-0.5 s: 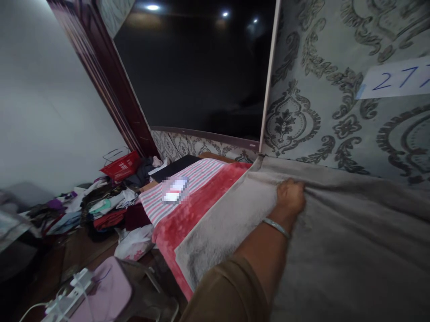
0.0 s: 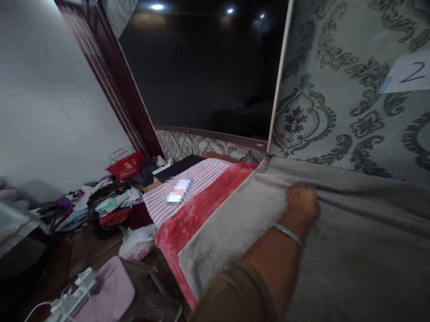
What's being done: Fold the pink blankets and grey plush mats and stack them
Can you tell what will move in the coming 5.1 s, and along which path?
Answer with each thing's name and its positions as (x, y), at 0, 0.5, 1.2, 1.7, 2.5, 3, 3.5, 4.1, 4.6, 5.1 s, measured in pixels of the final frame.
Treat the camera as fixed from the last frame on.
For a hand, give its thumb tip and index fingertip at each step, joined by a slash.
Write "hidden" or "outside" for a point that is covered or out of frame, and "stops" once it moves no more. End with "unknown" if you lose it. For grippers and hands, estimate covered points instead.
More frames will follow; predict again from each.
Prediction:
grey plush mat: (329, 246) outside stops
left hand: (312, 198)/(311, 193) (393, 250)/(391, 229) outside outside outside outside unknown

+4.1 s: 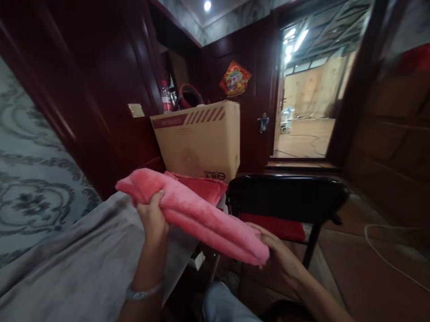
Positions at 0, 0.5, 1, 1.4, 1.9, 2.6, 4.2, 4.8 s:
folded pink blanket: (191, 215) (279, 196) (270, 194) (269, 195) (288, 195) (286, 197) (250, 205) hidden
grey plush mat: (81, 273) (81, 273) (81, 273) (81, 273) (81, 273) (81, 273) (81, 273) (87, 291)
left hand: (162, 189)/(151, 187) (287, 170)/(281, 157) (267, 172)/(267, 161) (236, 173)/(232, 172) (247, 171)/(246, 165) (276, 191)/(272, 163) outside (70, 320)/(71, 301)
right hand: (255, 237)/(245, 223) (312, 229)/(310, 224) (320, 193)/(315, 187) (302, 176)/(309, 169) (324, 180)/(333, 172) (292, 191)/(289, 164) (179, 232)/(172, 224) unknown

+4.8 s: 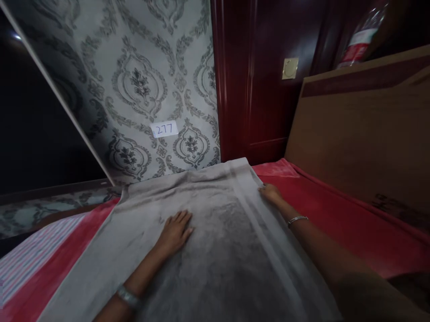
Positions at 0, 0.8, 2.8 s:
grey plush mat: (231, 223) (200, 235) (202, 247)
left hand: (190, 228)/(192, 215) (217, 195)/(214, 190) (98, 277)/(96, 264)

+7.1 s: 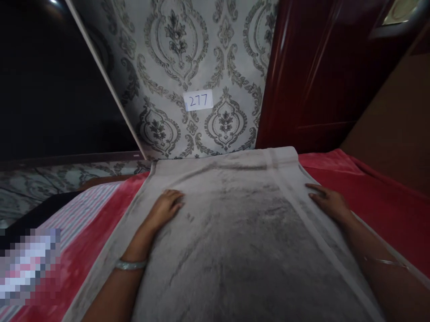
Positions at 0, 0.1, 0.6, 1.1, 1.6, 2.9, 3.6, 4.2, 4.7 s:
grey plush mat: (232, 241) (232, 241) (240, 236) (233, 236) (224, 231) (229, 227) (227, 233) (223, 225) (219, 223)
left hand: (177, 202)/(181, 196) (184, 205)/(187, 199) (183, 200)/(183, 202) (178, 203)/(178, 199) (175, 198)/(174, 201) (141, 207)/(141, 201) (164, 207)/(164, 203) (159, 198)/(158, 198) (160, 197)/(161, 199)

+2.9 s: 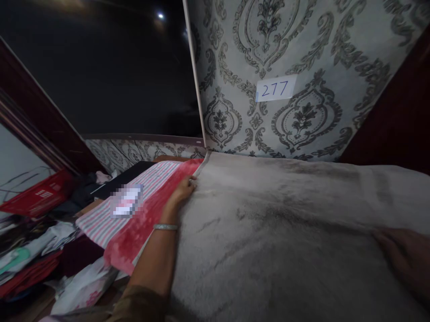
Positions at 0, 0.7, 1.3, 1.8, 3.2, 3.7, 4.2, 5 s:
grey plush mat: (282, 237) (282, 243) (278, 232) (272, 228) outside hidden (397, 320) (304, 245)
left hand: (195, 185)/(195, 179) (216, 191)/(215, 187) (213, 181)/(211, 181) (214, 180)/(213, 182) (157, 228)/(162, 225) outside/(60, 197) (190, 108)/(195, 101) (183, 226)/(191, 211)
right hand: (375, 237)/(370, 235) (373, 230)/(366, 231) (428, 235)/outside (406, 242)/(399, 231) unknown

